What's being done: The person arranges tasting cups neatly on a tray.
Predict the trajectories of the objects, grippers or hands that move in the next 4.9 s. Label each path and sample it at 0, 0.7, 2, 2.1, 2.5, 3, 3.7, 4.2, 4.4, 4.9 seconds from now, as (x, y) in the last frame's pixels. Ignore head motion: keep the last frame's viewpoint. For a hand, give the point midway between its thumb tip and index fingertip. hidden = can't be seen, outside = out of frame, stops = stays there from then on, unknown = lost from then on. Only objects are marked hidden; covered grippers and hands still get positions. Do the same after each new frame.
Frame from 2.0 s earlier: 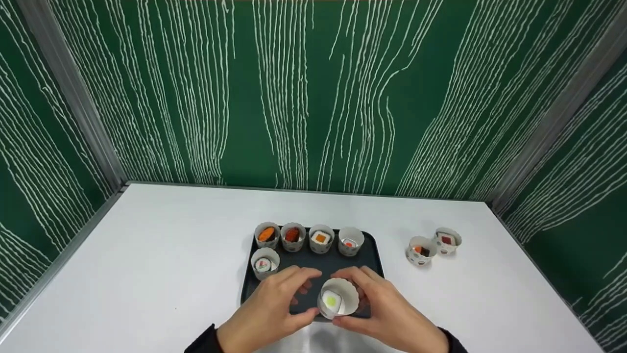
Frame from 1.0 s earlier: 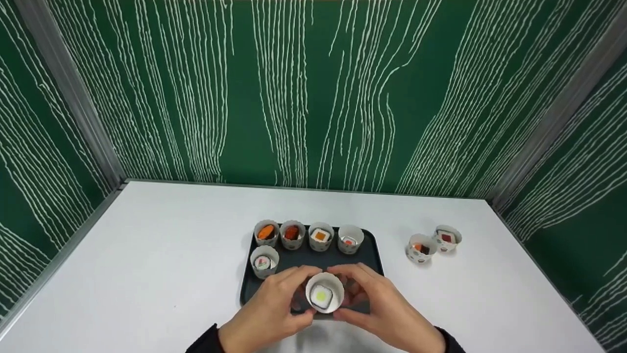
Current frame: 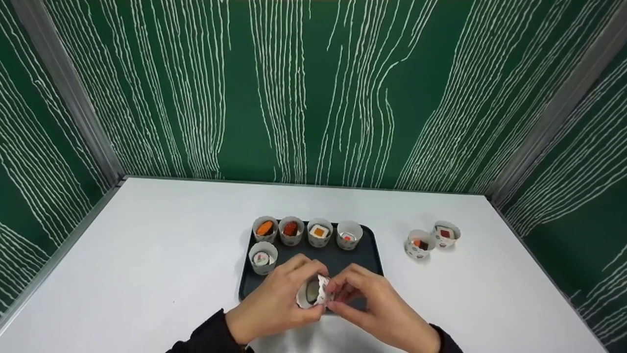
paper cup with green-centered sushi: (312, 292) (303, 270) (298, 257) stops
left hand: (337, 289) (323, 268) (315, 253) (314, 254) (313, 255) (314, 256) (319, 250) (322, 254) (320, 257) (320, 262)
right hand: (338, 299) (338, 320) (340, 320) (340, 320) (341, 319) (342, 316) (349, 308) (363, 288) (370, 281) (396, 260)

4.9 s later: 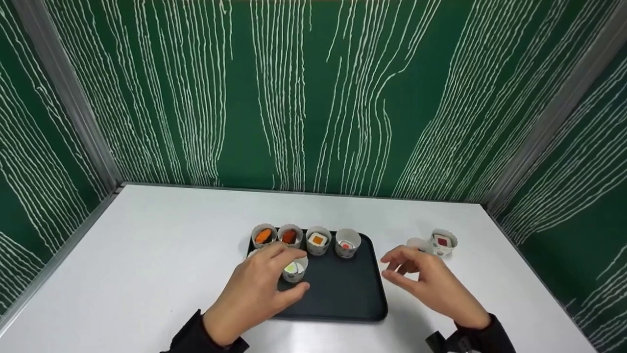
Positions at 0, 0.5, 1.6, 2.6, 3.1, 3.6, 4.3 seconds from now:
paper cup with orange and black sushi: (417, 247) (417, 247) (416, 251) (414, 251) (409, 244) (395, 246) (385, 253)
right hand: (394, 267) (428, 249) (428, 247) (423, 245) (416, 239) (405, 240) (394, 248)

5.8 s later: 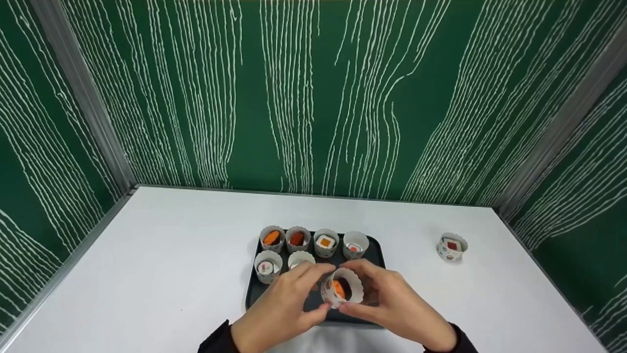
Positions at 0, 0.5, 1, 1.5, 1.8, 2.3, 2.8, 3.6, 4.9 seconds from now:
paper cup with orange and black sushi: (342, 288) (336, 289) (329, 286) (324, 289) (322, 290) (321, 292) (321, 287) (336, 269) (342, 273)
left hand: (345, 285) (342, 285) (338, 283) (344, 285) (345, 284) (345, 289) (342, 283) (355, 265) (361, 266)
right hand: (351, 284) (346, 287) (349, 284) (352, 289) (351, 290) (349, 294) (356, 300) (387, 281) (393, 278)

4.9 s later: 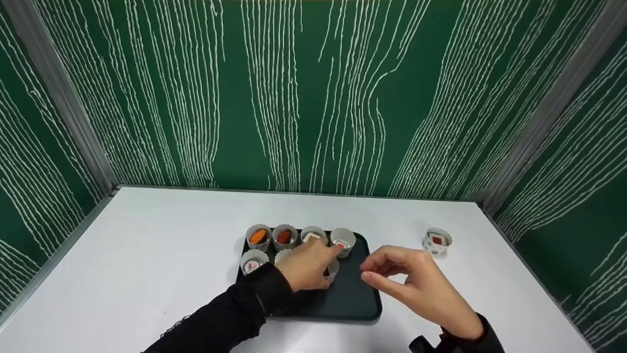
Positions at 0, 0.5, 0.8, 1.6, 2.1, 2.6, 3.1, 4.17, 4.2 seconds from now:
left hand: (347, 262) (343, 265) (343, 265) (344, 264) (341, 257) (325, 251) (308, 253) (309, 260) (309, 260)
right hand: (376, 273) (375, 272) (375, 272) (377, 271) (381, 266) (385, 258) (388, 252) (455, 232) (455, 232)

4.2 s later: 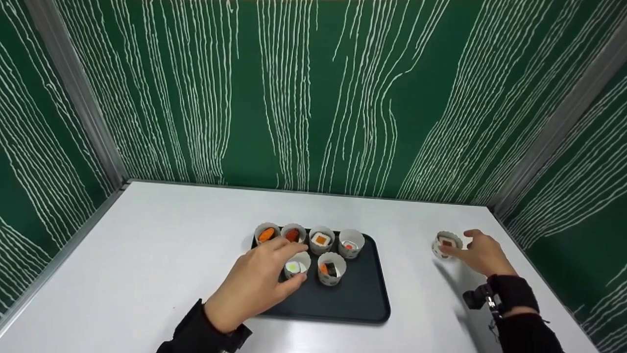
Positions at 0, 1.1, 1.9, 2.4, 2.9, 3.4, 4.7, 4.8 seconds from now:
paper cup with red-centered square sushi: (447, 245) (447, 246) (437, 237) (421, 239) (398, 246) (384, 256) (347, 287) (346, 287)
left hand: (319, 261) (317, 260) (316, 256) (317, 251) (323, 254) (334, 262) (351, 283) (350, 282)
right hand: (466, 237) (462, 242) (449, 236) (432, 239) (411, 246) (398, 256) (357, 285) (356, 285)

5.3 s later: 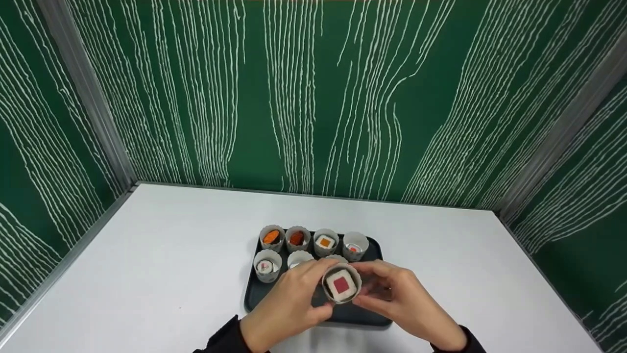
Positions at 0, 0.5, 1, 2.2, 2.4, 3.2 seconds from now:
paper cup with red-centered square sushi: (341, 283) (333, 286) (333, 289) (372, 270) (377, 270) (376, 278)
left hand: (347, 281) (354, 284) (357, 285) (388, 270) (389, 271) (388, 276)
right hand: (361, 281) (362, 288) (362, 297) (423, 277) (423, 277) (418, 280)

